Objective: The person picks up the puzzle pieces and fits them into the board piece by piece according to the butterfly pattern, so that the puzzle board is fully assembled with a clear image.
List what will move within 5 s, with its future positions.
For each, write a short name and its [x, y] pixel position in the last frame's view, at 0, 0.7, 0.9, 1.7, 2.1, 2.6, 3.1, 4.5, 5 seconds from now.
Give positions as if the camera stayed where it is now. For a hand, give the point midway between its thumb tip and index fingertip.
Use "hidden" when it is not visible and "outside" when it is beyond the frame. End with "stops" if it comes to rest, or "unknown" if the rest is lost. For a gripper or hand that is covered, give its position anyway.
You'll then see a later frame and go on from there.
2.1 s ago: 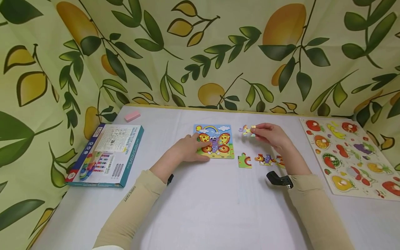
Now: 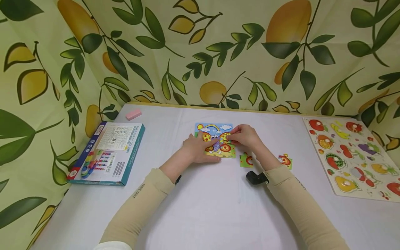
left hand: [221, 149] [221, 149] [221, 149] [220, 149] [219, 148] [219, 148] [219, 148] [204, 147] [201, 150]
right hand: [232, 136] [233, 137] [233, 137] [233, 139] [234, 136] [234, 136] [234, 136] [248, 151] [251, 162]

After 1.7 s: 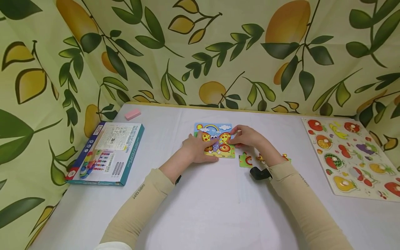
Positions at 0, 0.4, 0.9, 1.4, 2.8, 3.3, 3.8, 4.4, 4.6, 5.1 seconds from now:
green corner puzzle piece: [246, 160] [246, 160] [246, 160] [246, 160] [246, 160] [245, 159] [222, 150] [202, 147] stops
left hand: [220, 149] [219, 148] [219, 148] [218, 148] [204, 147] [201, 150] [197, 158] [196, 158] [197, 157] [202, 155]
right hand: [232, 139] [234, 136] [234, 136] [234, 136] [247, 151] [251, 162] [227, 146] [207, 144] stops

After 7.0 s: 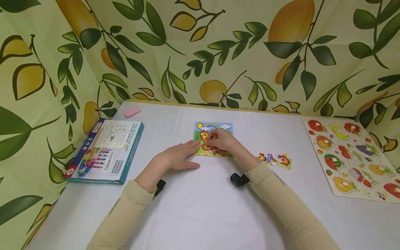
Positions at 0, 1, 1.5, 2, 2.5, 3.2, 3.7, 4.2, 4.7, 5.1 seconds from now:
purple butterfly-body puzzle piece: [267, 159] [267, 159] [267, 159] [267, 159] [267, 158] [220, 143] [215, 145] stops
right hand: [208, 143] [209, 148] [212, 144] [265, 149] [273, 160] [228, 140] [219, 141] [219, 144] stops

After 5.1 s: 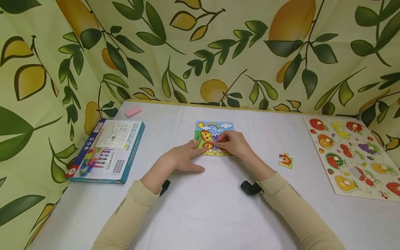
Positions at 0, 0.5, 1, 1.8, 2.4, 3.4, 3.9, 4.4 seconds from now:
orange lower-wing puzzle piece: [286, 160] [286, 160] [286, 160] [286, 160] [286, 160] [282, 158] [280, 157] [231, 146]

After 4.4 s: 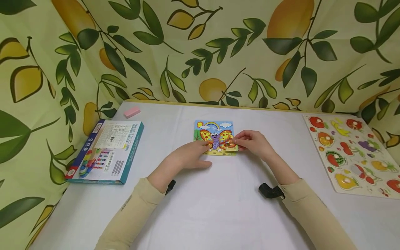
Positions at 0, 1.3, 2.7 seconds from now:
left hand: [212, 157] [222, 160] [222, 160]

